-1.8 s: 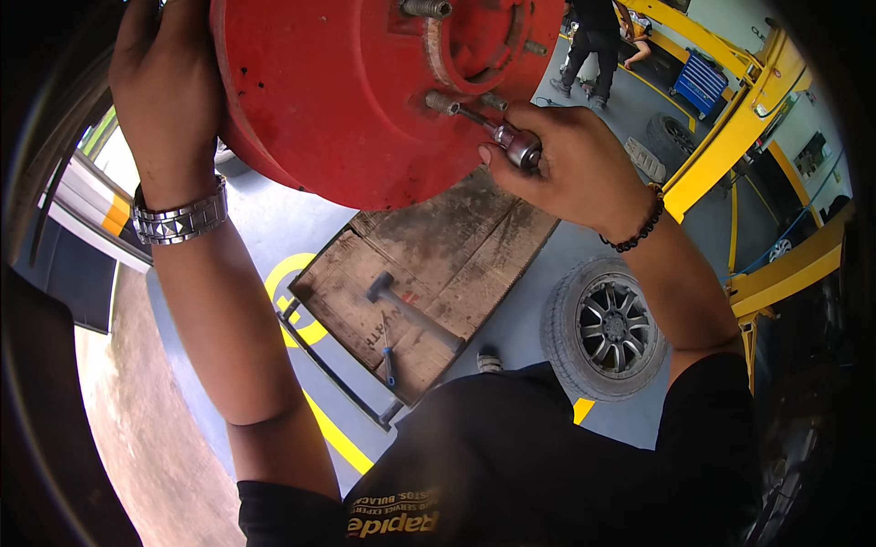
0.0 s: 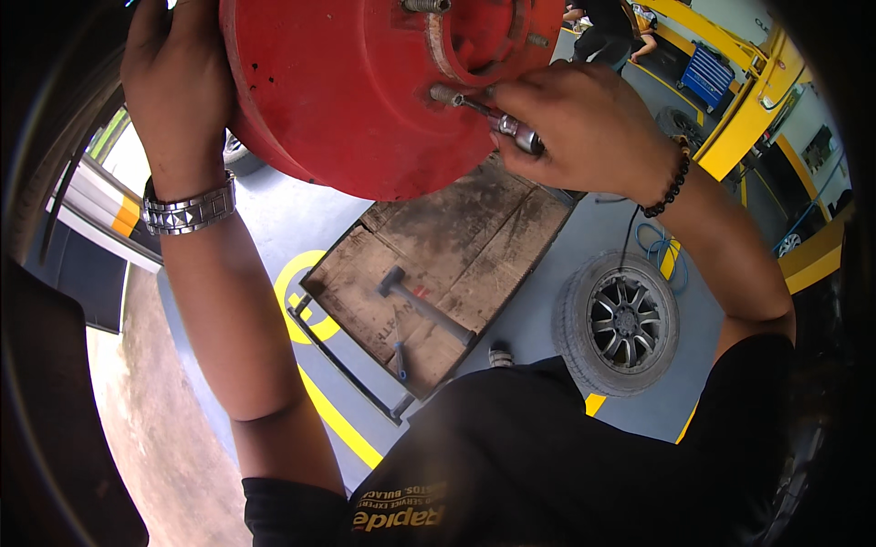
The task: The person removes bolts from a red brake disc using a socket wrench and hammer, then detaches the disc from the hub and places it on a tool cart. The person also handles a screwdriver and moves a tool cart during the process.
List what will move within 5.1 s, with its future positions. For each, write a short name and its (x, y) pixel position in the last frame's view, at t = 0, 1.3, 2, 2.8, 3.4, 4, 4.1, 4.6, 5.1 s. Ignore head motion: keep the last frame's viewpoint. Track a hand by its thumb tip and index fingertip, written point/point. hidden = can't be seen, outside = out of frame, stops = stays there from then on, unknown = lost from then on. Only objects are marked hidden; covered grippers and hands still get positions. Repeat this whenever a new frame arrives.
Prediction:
chrome ratchet socket wrench: (523, 135) (533, 157) (590, 268) (577, 292) (502, 254) (494, 235) (494, 244) (491, 255) (493, 254)
small dark bolt: (475, 105) hidden (481, 116) (456, 129) (457, 121) (461, 111) (474, 108) (424, 348) hidden
left hand: outside (467, 108)/(491, 105) (463, 122)/(490, 109) (457, 132)/(475, 134) (453, 132)/(485, 139) (446, 126)/(495, 123) (474, 121)/(525, 114) (430, 345)/(413, 344) (217, 175)/(177, 130)
right hand: (490, 137)/(512, 142) (527, 156)/(540, 135) (566, 269)/(583, 277) (563, 291)/(577, 298) (489, 287)/(488, 274) (476, 268)/(472, 250) (480, 269)/(475, 252) (502, 228)/(497, 222) outside

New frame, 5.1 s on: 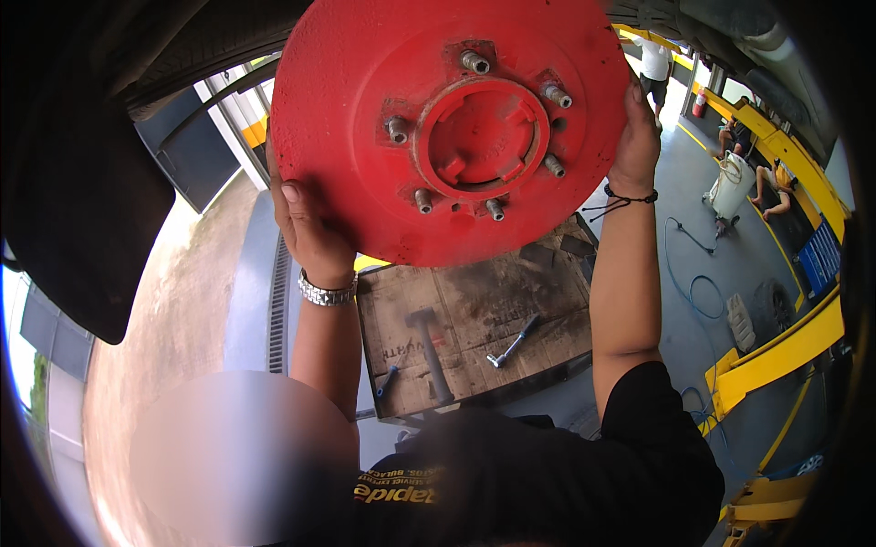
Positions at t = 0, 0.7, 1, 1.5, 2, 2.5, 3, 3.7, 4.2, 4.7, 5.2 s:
blue and black screwdriver: (389, 376) (389, 376) (389, 376) (389, 376) (389, 376) (389, 376) (389, 376) (384, 389) (496, 346) (563, 290) (494, 267)
left hand: (279, 184)/(281, 131) (350, 257)/(306, 207) (338, 249)/(297, 217) (275, 133)/(255, 104) outside outside unknown
right hand: (637, 84)/(609, 51) (616, 5)/outside (599, 7)/outside outside outside outside unknown

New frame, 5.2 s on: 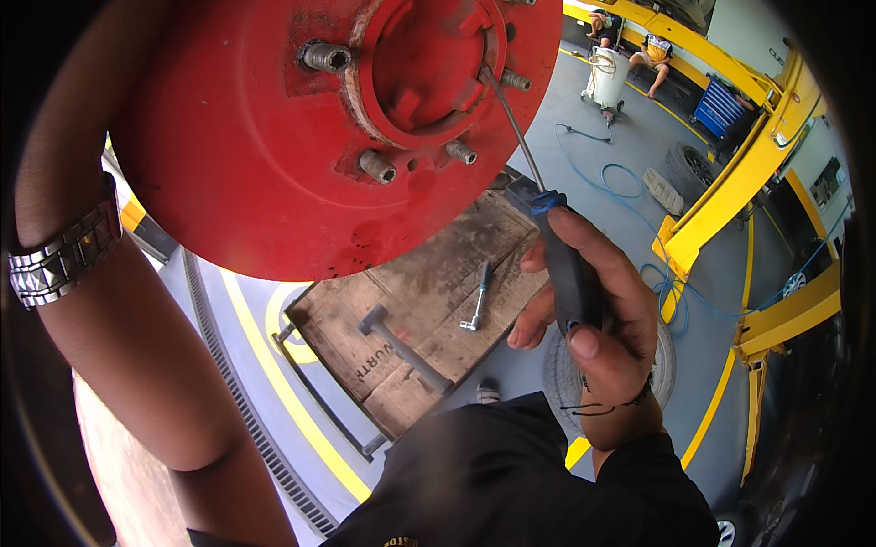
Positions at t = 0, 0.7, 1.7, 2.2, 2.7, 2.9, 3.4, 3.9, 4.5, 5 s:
blue and black screwdriver: (552, 219) (536, 47) (587, 202) (523, 160) (454, 292) (521, 178) (454, 380) (497, 291) (514, 263) (523, 261)

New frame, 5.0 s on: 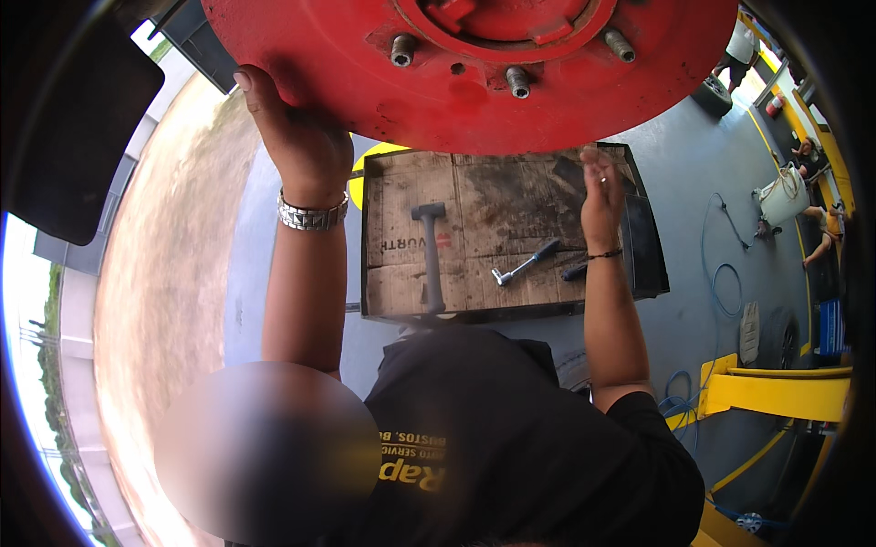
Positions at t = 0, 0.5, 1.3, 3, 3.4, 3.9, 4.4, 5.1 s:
black rubber mallet: (431, 252) (431, 252) (431, 252) (431, 252) (429, 244) (484, 290) outside (404, 247)
left hand: (227, 69)/(274, 12) outside unknown

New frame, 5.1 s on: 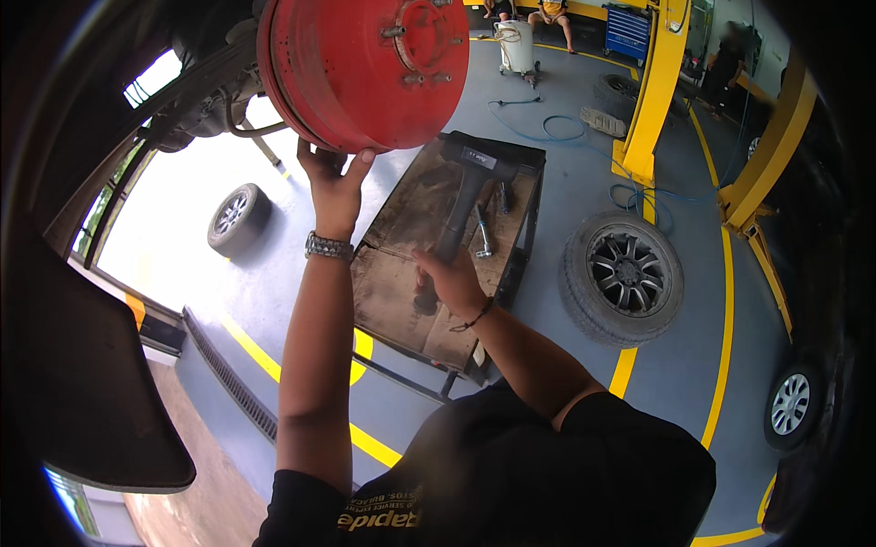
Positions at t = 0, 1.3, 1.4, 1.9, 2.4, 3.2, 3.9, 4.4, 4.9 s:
black rubber mallet: (463, 209) (473, 228) (501, 246) (512, 202) (535, 125) (527, 36) (476, 130) (579, 138) (532, 215)
left hand: (369, 149)/(307, 126) (395, 163)/(280, 147) (416, 145)/(338, 90) (452, 56)/(449, 10) (400, 79)/outside (426, 74)/(379, 38) (391, 126)/(366, 72) (418, 143)/(414, 108) (425, 106)/(423, 86)
right hand: (415, 254)/(422, 262) (438, 275)/(443, 286) (456, 278)/(458, 288) (491, 247)/(497, 253) (485, 169)/(490, 177) (471, 101)/(482, 106) (463, 187)/(474, 192) (489, 170)/(499, 175) (525, 255)/(534, 262)

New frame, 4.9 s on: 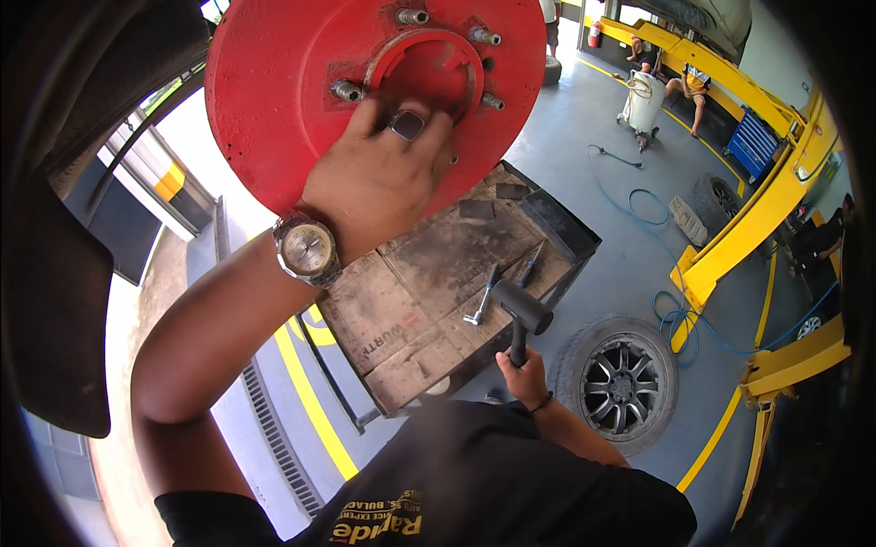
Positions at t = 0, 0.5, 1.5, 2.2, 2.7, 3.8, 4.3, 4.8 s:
blue and black screwdriver: (530, 267) (530, 267) (535, 253) (484, 200) (495, 202) (509, 189) (520, 175) (513, 170)
black rubber mallet: (520, 325) (514, 302) (482, 281) stops
left hand: (415, 174)/(429, 142) (406, 161)/(407, 148) (388, 199)/(405, 167) (412, 167)/(402, 151) (403, 164)/(412, 132) (408, 169)/(422, 140) stops
right hand: (499, 351)/(504, 361) (506, 339)/(513, 345) (528, 255)/(540, 245) (491, 217)/(484, 188) (493, 218)/(501, 190) (508, 202)/(506, 171) (527, 190)/(519, 160) (514, 181)/(507, 148)

